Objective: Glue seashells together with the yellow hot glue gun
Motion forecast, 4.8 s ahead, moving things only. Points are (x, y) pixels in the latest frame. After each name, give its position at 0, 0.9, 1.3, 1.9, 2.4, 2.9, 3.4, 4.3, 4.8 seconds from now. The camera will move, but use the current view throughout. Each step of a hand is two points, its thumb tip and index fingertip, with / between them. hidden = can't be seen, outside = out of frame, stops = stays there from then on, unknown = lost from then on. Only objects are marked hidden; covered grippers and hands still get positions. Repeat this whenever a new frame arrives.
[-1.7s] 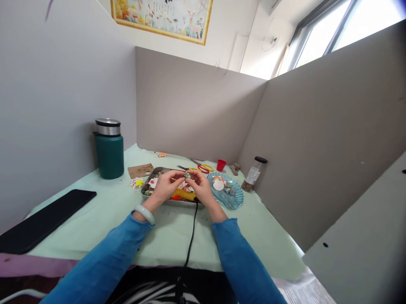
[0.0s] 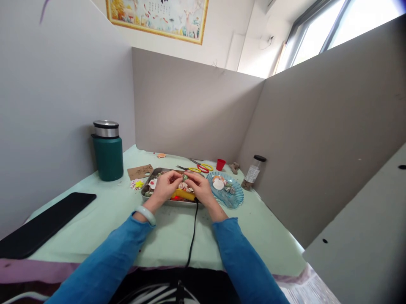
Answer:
small greenish seashell piece: (185, 178) (185, 178) (185, 178) (186, 178) (186, 178) (186, 178) (185, 179) (184, 176) (177, 170)
left hand: (183, 179)/(182, 179) (182, 178)/(182, 179) (183, 179)/(182, 181) (182, 179)/(183, 181) (183, 179)/(183, 180) (182, 180)/(183, 180) (181, 180)/(183, 182) (188, 180)/(187, 176) (177, 171)/(174, 169)
right hand: (186, 180)/(183, 174) (186, 181)/(185, 175) (185, 182)/(184, 176) (186, 183)/(184, 176) (186, 182)/(185, 175) (185, 182)/(185, 177) (185, 183)/(184, 178) (188, 179)/(186, 175) (178, 194)/(181, 189)

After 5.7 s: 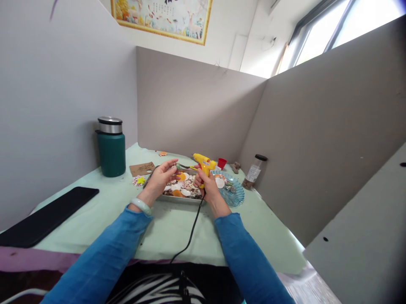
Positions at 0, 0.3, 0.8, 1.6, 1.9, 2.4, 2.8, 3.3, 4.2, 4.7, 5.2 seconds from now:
yellow hot glue gun: (204, 164) (201, 167) (197, 171) (202, 168) (200, 168) (199, 168) (200, 168) (199, 169) (201, 170) stops
small greenish seashell piece: (178, 166) (179, 167) (177, 166) (187, 173) (187, 174) (188, 174) (188, 174) (187, 173) (177, 168) stops
left hand: (179, 168)/(178, 161) (180, 168)/(180, 162) (177, 165)/(178, 161) (186, 173)/(187, 167) (189, 177)/(190, 170) (189, 176)/(191, 170) (190, 178)/(192, 170) (188, 176)/(186, 169) (178, 166)/(177, 165) (177, 167)/(178, 167) (178, 166)/(175, 168)
right hand: (198, 169)/(195, 169) (194, 172)/(193, 177) (189, 177)/(189, 182) (190, 174)/(192, 173) (189, 175)/(190, 173) (189, 175)/(189, 172) (188, 176)/(189, 172) (188, 175)/(189, 172) (194, 177)/(197, 188) (194, 179)/(197, 183) (193, 182)/(195, 183)

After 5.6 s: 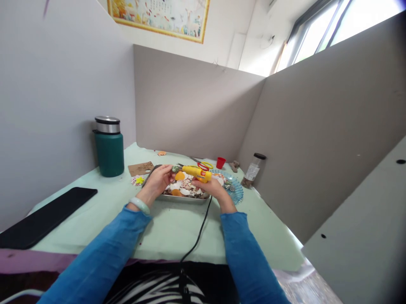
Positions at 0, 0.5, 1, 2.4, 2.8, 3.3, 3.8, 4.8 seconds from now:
yellow hot glue gun: (199, 173) (199, 173) (200, 172) (194, 176) (194, 178) (195, 181) (207, 167) (200, 170)
small greenish seashell piece: (175, 169) (174, 170) (177, 170) (175, 170) (174, 171) (175, 173) (180, 174) (185, 175)
left hand: (175, 166)/(172, 169) (174, 168)/(172, 168) (177, 168)/(175, 169) (174, 167)/(171, 168) (174, 168)/(172, 169) (177, 171)/(173, 171) (181, 171)/(179, 172) (187, 179)/(185, 172)
right hand: (191, 182)/(193, 183) (190, 183)/(192, 182) (192, 180)/(195, 183) (189, 183)/(192, 182) (190, 184)/(195, 185) (200, 185)/(195, 185) (196, 171)/(197, 171) (189, 175)/(190, 174)

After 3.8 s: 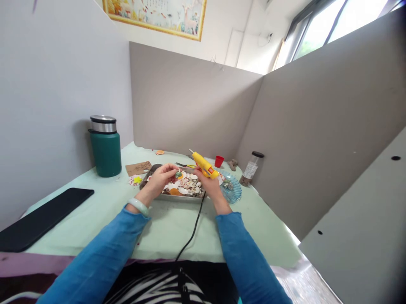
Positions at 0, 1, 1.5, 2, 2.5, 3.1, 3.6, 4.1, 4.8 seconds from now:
yellow hot glue gun: (206, 166) (199, 170) (199, 170) (199, 170) (191, 178) (185, 185) stops
left hand: (180, 171)/(178, 171) (185, 178)/(183, 171) (186, 179)/(185, 172) (185, 177)/(186, 171) (182, 174)/(180, 168) (182, 172)/(179, 169) (185, 176)/(183, 173) (184, 176)/(184, 175) (184, 172)/(183, 170)
right hand: (195, 170)/(195, 170) (187, 174)/(189, 174) stops

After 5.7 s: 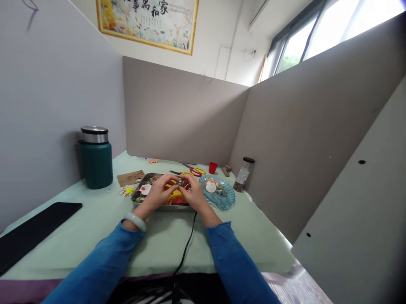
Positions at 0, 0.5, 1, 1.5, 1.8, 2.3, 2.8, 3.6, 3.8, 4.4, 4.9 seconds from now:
small greenish seashell piece: (180, 182) (179, 182) (180, 179) (181, 180) (180, 181) (195, 176) (218, 183) (217, 186) (216, 187) (215, 188) (218, 187)
left hand: (180, 185)/(178, 182) (179, 184)/(178, 184) (179, 184)/(178, 180) (177, 183)/(178, 181) (177, 183)/(178, 183) (171, 176)/(171, 173) (169, 176)/(168, 175) stops
right hand: (178, 187)/(179, 178) (178, 187)/(178, 179) (179, 183)/(181, 174) (179, 184)/(180, 177) (179, 186)/(180, 178) (196, 180)/(195, 173) (218, 183)/(220, 184) (219, 188)/(217, 186) (220, 185)/(219, 186) (216, 194)/(215, 190) (223, 181)/(221, 181)

